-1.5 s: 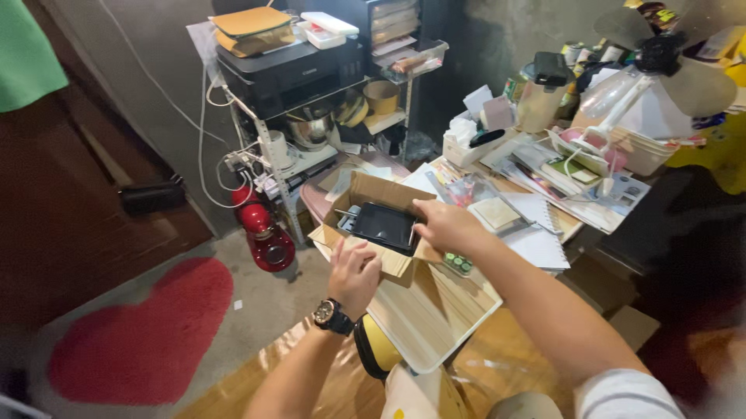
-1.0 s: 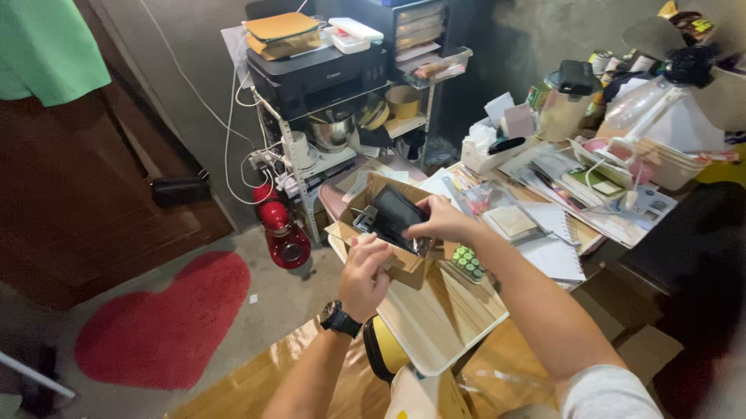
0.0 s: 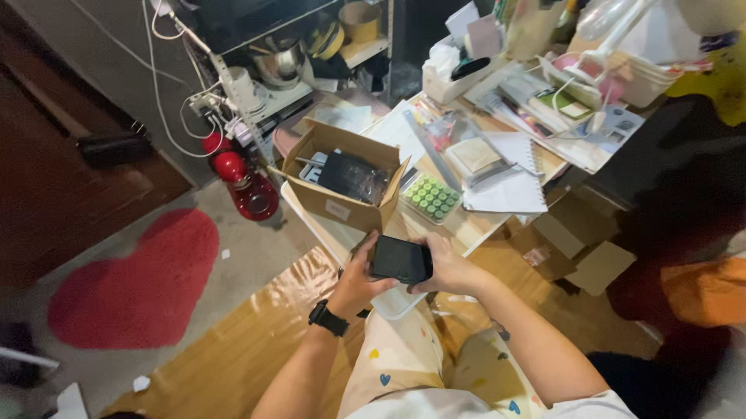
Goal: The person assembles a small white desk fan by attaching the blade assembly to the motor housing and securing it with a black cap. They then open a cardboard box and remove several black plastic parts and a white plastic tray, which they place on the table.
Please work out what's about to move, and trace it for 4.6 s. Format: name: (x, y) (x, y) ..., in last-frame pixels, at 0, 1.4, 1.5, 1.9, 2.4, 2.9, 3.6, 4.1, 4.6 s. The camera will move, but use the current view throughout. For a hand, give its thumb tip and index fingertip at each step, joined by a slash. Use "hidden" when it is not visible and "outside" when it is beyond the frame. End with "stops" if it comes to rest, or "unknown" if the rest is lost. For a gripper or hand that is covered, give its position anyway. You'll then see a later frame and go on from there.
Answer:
brown cardboard box with QR label: (343, 178) (358, 191) (358, 188) (348, 164) (352, 160) (356, 167) (350, 158) (348, 161) (356, 154)
black plastic tray: (401, 260) (431, 258) stops
flat black plastic tray: (400, 262) (373, 256) stops
black tray with clear adhesive pads: (353, 178) (368, 184) (368, 181) (366, 161) (372, 155) (385, 100) (415, 241) (412, 220) (412, 220)
white slotted plastic tray: (312, 168) (312, 168) (312, 168) (312, 168) (312, 168) (312, 168) (312, 168) (312, 168) (348, 140)
left hand: (396, 283)/(379, 237) (351, 220)/(332, 181) (347, 212)/(340, 186) (336, 182)/(333, 179) (337, 178)/(335, 176) (329, 177)/(332, 171) (323, 172)/(326, 165) (337, 181)/(336, 177) (342, 187)/(349, 177)
right hand: (415, 294)/(415, 243) (401, 192)/(377, 180) (410, 190)/(391, 184) (395, 167)/(392, 153) (376, 170)/(381, 153) (393, 103)/(399, 91) (433, 258)/(420, 232) (392, 168)/(380, 144) (348, 151)/(356, 159)

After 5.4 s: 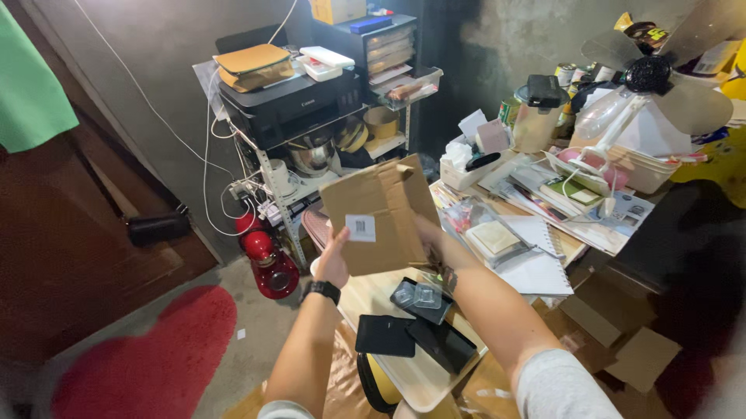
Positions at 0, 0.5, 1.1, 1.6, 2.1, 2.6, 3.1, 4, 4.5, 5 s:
brown cardboard box with QR label: (379, 219) (378, 219) (363, 225) (363, 225) (378, 224) (405, 213) (343, 225) (296, 241) (275, 257) (289, 261)
calculator with green keys: (454, 280) (454, 280) (454, 280) (462, 250) (495, 217) (535, 218) (519, 214) stops
thin metal rod: hidden hidden hidden hidden hidden hidden (431, 273) (399, 266) (419, 270) (430, 269)
clear plastic wrapper: hidden hidden hidden hidden hidden hidden hidden (371, 266) (374, 281) (377, 297)
left hand: (345, 230)/(346, 216) (339, 224)/(355, 221) (332, 233)/(345, 228) (332, 224)/(345, 219) (353, 210)/(359, 215) (389, 188)/(390, 190) (321, 203)/(322, 214) (259, 232)/(272, 240) (224, 275)/(251, 264) (242, 278)/(265, 264)
right hand: (396, 212)/(384, 220) (408, 219)/(394, 226) (388, 216)/(399, 204) (468, 292)/(476, 240) (487, 256)/(519, 208) (511, 235)/(576, 212) (494, 242)/(542, 214) (407, 273)/(409, 270) (422, 265)/(424, 262) (423, 294)/(408, 263)

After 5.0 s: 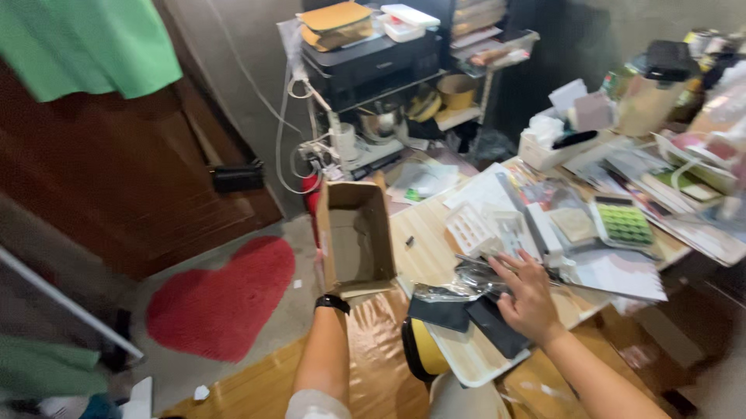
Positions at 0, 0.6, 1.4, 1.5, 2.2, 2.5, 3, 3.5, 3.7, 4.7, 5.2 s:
brown cardboard box with QR label: (356, 236) (523, 163) (674, 159) stops
thin metal rod: (513, 269) (516, 264) (516, 264) (516, 264) (516, 264) (516, 264) (521, 256) (524, 270) (535, 273) (536, 272) (546, 268)
clear plastic wrapper: (445, 291) (445, 291) (445, 291) (445, 291) (445, 291) (445, 291) (509, 251) (535, 169) (568, 172) (600, 188) (600, 188)
small white plastic connector: hidden hidden hidden hidden hidden hidden hidden hidden hidden (574, 268) (635, 276)
left hand: (314, 247)/(336, 237) (457, 198)/(465, 190) (421, 240)/(417, 228) (420, 241)/(417, 233) (428, 250)/(428, 227) (426, 236)/(424, 227) (501, 255)/(504, 252) (522, 165)/(520, 166) (555, 148)/(556, 149) (508, 268)/(508, 262) (501, 261)/(509, 257)
right hand: (504, 294)/(493, 261) (562, 217)/(618, 191) (673, 197)/outside (674, 204)/outside (627, 284)/(717, 276) (630, 293)/(721, 280) (541, 287)/(552, 259) (570, 281)/(574, 269) (591, 289)/(601, 275) (582, 265)/(587, 260) (646, 286)/(637, 269)

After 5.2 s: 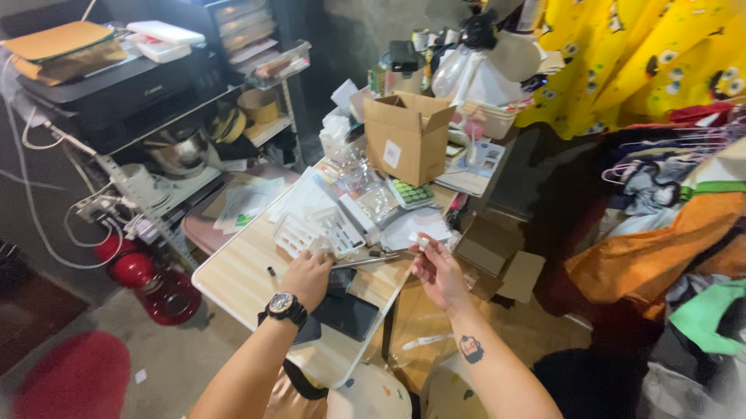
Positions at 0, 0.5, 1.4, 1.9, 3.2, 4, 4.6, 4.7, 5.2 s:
white slotted plastic tray: (295, 236) (295, 236) (295, 236) (295, 236) (295, 236) (275, 261) (279, 277) (274, 280) (272, 276)
thin metal rod: (366, 261) (364, 262) (354, 274) (352, 279) (415, 228) (381, 249) (373, 260) (374, 261) (378, 252)
small white plastic connector: (421, 242) (430, 253) (399, 274) (392, 284) (401, 289) (369, 299) (367, 292) (368, 293) (376, 285)
left hand: (323, 273)/(330, 266) (322, 270)/(328, 265) (312, 289)/(320, 275) (310, 289)/(324, 275) (311, 260)/(311, 243) (296, 273)/(291, 270) (254, 287)/(269, 273) (250, 289)/(269, 272) (256, 291)/(270, 271)
right hand: (429, 247)/(421, 235) (442, 254)/(432, 240) (408, 265)/(397, 260) (398, 274)/(393, 268) (409, 280)/(407, 275) (374, 288)/(377, 282) (372, 283)/(376, 277) (372, 282)/(376, 276) (380, 288)/(379, 280)

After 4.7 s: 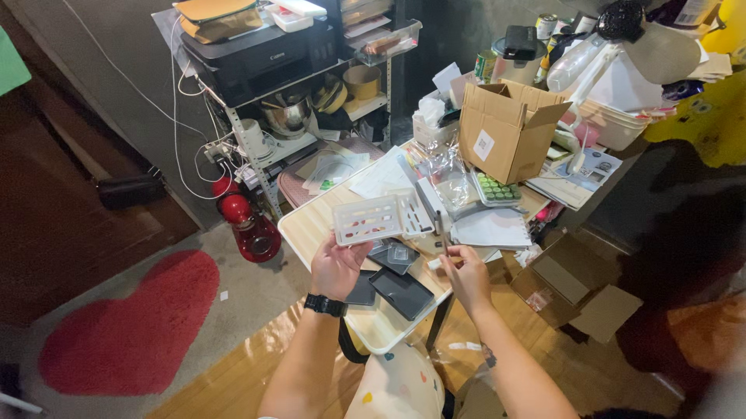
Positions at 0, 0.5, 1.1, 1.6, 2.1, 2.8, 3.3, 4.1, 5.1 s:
white slotted plastic tray: (368, 221) (364, 220) (426, 232) (425, 219) (456, 195) (494, 209) (484, 212) (415, 218) (417, 246)
thin metal rod: (443, 239) (448, 232) (506, 216) (486, 211) (469, 254) (416, 248) (412, 247) (421, 222) (425, 180)
small white plastic connector: (435, 264) (443, 259) hidden hidden (432, 309) (387, 313) (382, 311) (396, 288) (397, 247)
left hand: (333, 232)/(352, 221) (336, 236)/(350, 221) (385, 236)/(395, 243) (440, 259)/(433, 248) (435, 290)/(433, 289) (395, 285)/(404, 297) (391, 284)/(398, 296) (398, 264)/(411, 268) (385, 246)/(393, 245)
right hand: (441, 255)/(446, 251) (446, 263)/(447, 256) (450, 243)/(452, 231) (438, 238)/(429, 234) (469, 223)/(467, 210) (497, 223)/(485, 211) (494, 226)/(488, 215) (489, 239)/(472, 205) (421, 263)/(412, 234)

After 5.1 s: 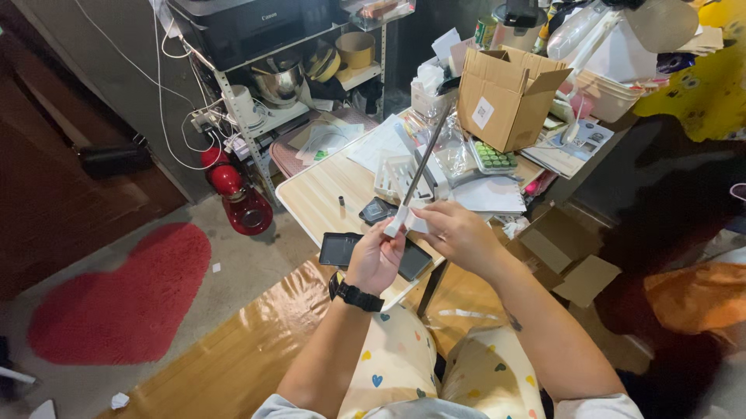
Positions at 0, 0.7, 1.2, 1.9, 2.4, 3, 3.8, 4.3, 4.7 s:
black tray with clear adhesive pads: (377, 212) (377, 212) (377, 212) (377, 212) (377, 212) (377, 212) (377, 212) (377, 212) (406, 228)
white slotted plastic tray: (417, 221) (421, 218) (424, 219) (455, 226) (459, 225) (468, 233) (474, 248) (497, 271) (491, 278)
thin metal rod: (427, 155) (429, 154) (418, 165) (499, 246) (501, 255) (465, 228) (506, 210) (503, 212) (527, 209)
small white plastic connector: (396, 222) (406, 220) (408, 228) (437, 260) (443, 264) (445, 257) (458, 253) (455, 251) (462, 241)
left hand: (385, 221)/(392, 220) (391, 219)/(396, 217) (397, 227)/(399, 222) (433, 267)/(421, 244) (439, 271)/(429, 255) (431, 256)/(433, 251) (448, 254)/(453, 246) (447, 243)/(458, 242) (396, 240)/(401, 229)
right hand: (422, 238)/(414, 209) (423, 237)/(418, 210) (428, 237)/(417, 216) (461, 268)/(453, 257) (451, 275)/(457, 261) (467, 266)/(454, 245) (466, 261)/(465, 231) (466, 240)/(468, 235) (480, 232)/(479, 234)

